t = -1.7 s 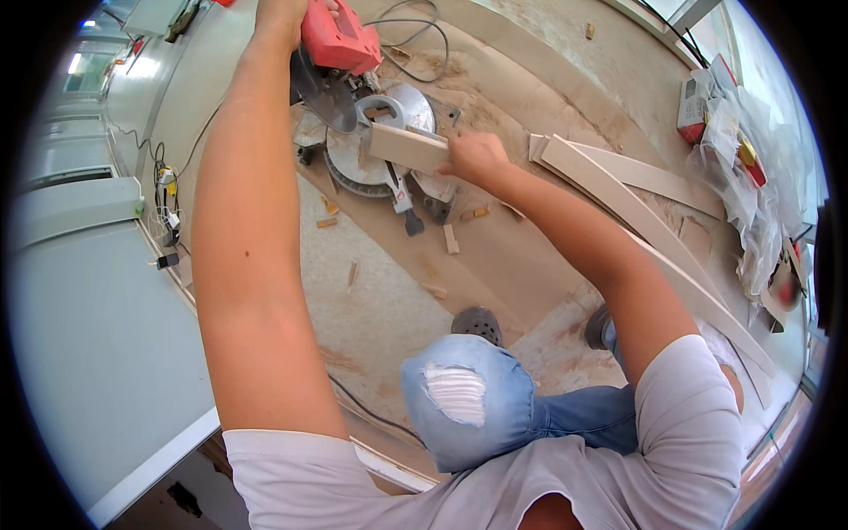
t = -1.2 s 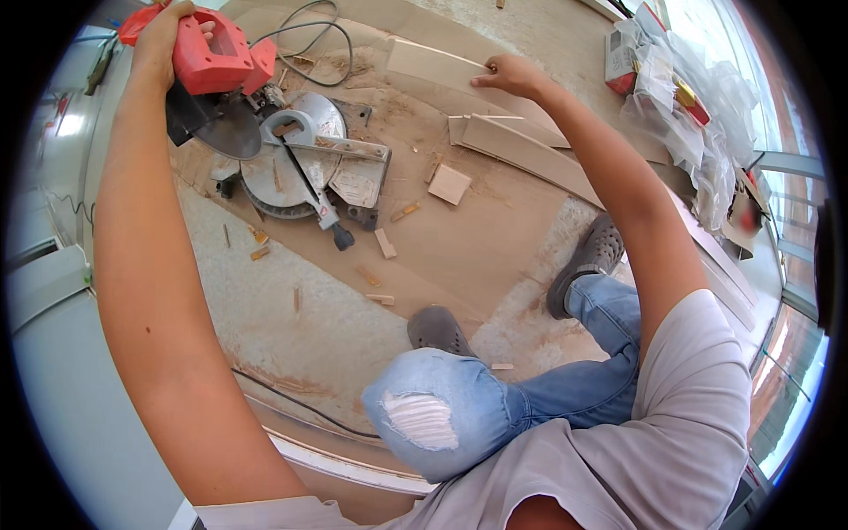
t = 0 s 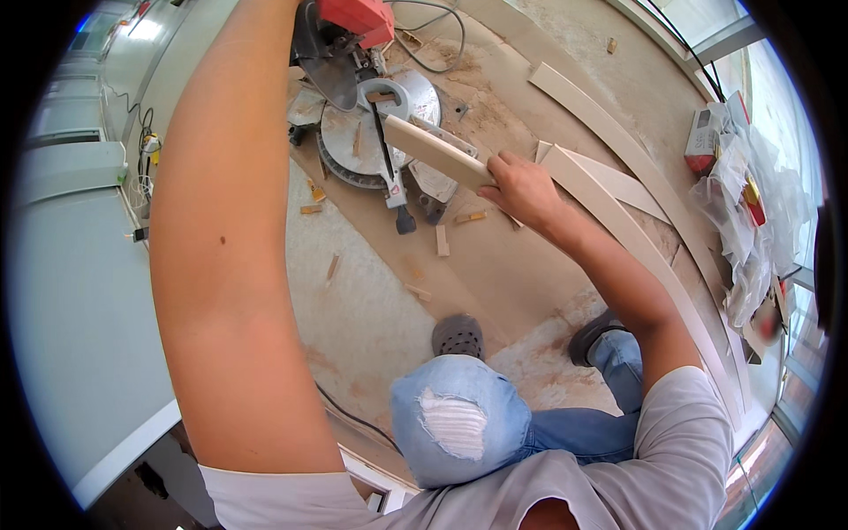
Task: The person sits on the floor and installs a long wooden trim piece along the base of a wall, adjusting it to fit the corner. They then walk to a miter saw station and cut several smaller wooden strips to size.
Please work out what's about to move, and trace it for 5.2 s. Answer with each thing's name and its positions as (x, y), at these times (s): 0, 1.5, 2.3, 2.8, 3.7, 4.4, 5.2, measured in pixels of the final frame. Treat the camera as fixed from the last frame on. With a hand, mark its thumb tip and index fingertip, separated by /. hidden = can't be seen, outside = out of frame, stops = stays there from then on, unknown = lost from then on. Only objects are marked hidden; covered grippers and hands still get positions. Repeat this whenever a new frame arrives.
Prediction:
red miter saw: (344, 40) (355, 52) (356, 58) (360, 65) (391, 95) (343, 33) (331, 29)
long beige trim board: (603, 252) (577, 249) (582, 250) (582, 249) (607, 264) (622, 270) (688, 230)
left hand: outside outside outside outside (400, 90)/(367, 63) outside outside
right hand: (489, 189)/(501, 174) (446, 148)/(451, 150) (445, 150)/(446, 153) (445, 150)/(446, 153) (438, 152)/(438, 154) (451, 157)/(456, 150) (616, 169)/(631, 157)

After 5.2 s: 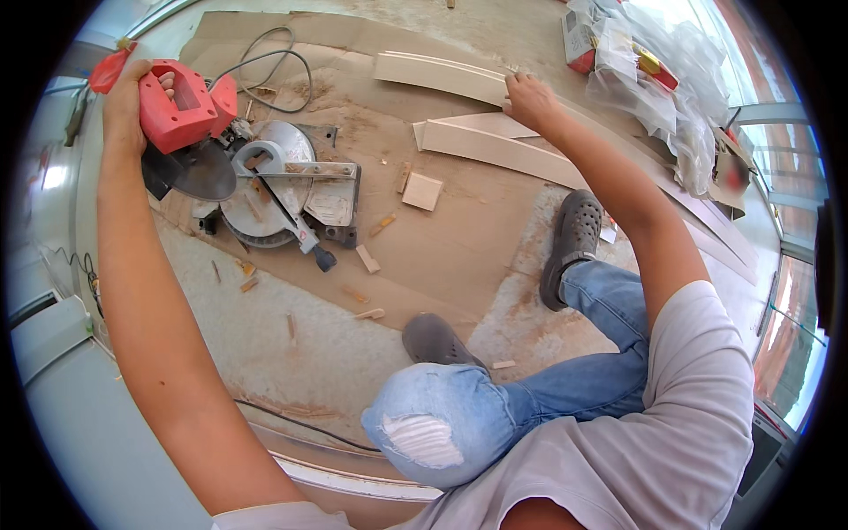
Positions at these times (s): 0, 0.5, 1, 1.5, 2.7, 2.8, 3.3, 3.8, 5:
red miter saw: (186, 129) (199, 130) (198, 139) (203, 129) (192, 128) (190, 131) (190, 126) (189, 130) (192, 138)
long beige trim board: (583, 132) (510, 106) stops
long beige trim board: (576, 175) (586, 143) (515, 198) (493, 199) (481, 199) (476, 202) (489, 240) (471, 203) (473, 206)
left hand: (150, 63)/(156, 66) (155, 51)/(163, 57) (156, 44)/(164, 48) (157, 40)/(163, 43) (152, 31)/(157, 36) (152, 33)/(157, 38) (152, 35)/(158, 40) (151, 35)/(159, 39) (156, 39)/(163, 45)
right hand: (501, 112)/(510, 94) (534, 131)/(533, 103) (403, 190)/(411, 171) (353, 179)/(357, 166) (342, 178)/(335, 171) (351, 183)/(339, 172) (378, 230)/(376, 223) (377, 184)/(376, 173) (350, 175)/(352, 172)

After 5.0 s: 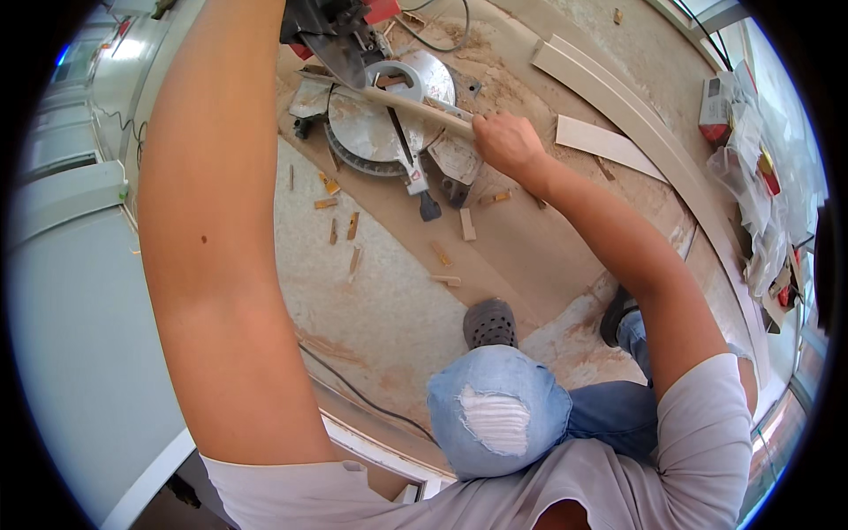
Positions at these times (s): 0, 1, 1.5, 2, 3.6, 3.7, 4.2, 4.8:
red miter saw: (334, 26) (375, 42) (386, 49) (397, 74) (338, 4) outside outside (320, 14)
long beige trim board: (665, 130) (665, 130) (665, 130) (665, 130) (665, 130) (665, 130) (665, 130) (711, 153)
long beige trim board: (657, 139) (657, 139) (657, 139) (657, 139) (657, 139) (657, 139) (657, 139) (702, 158)
long beige trim board: (596, 219) (597, 223) (610, 230) (618, 229) (647, 206) (649, 197) (661, 162) (688, 166)
left hand: outside outside outside (414, 49)/(373, 21) outside outside outside outside
right hand: (485, 135)/(486, 133) (484, 133)/(487, 131) (482, 134)/(482, 133) (480, 134)/(480, 134) (578, 167)/(592, 140) (589, 160)/(606, 128) (606, 118)/(623, 93) (630, 115)/(631, 88)

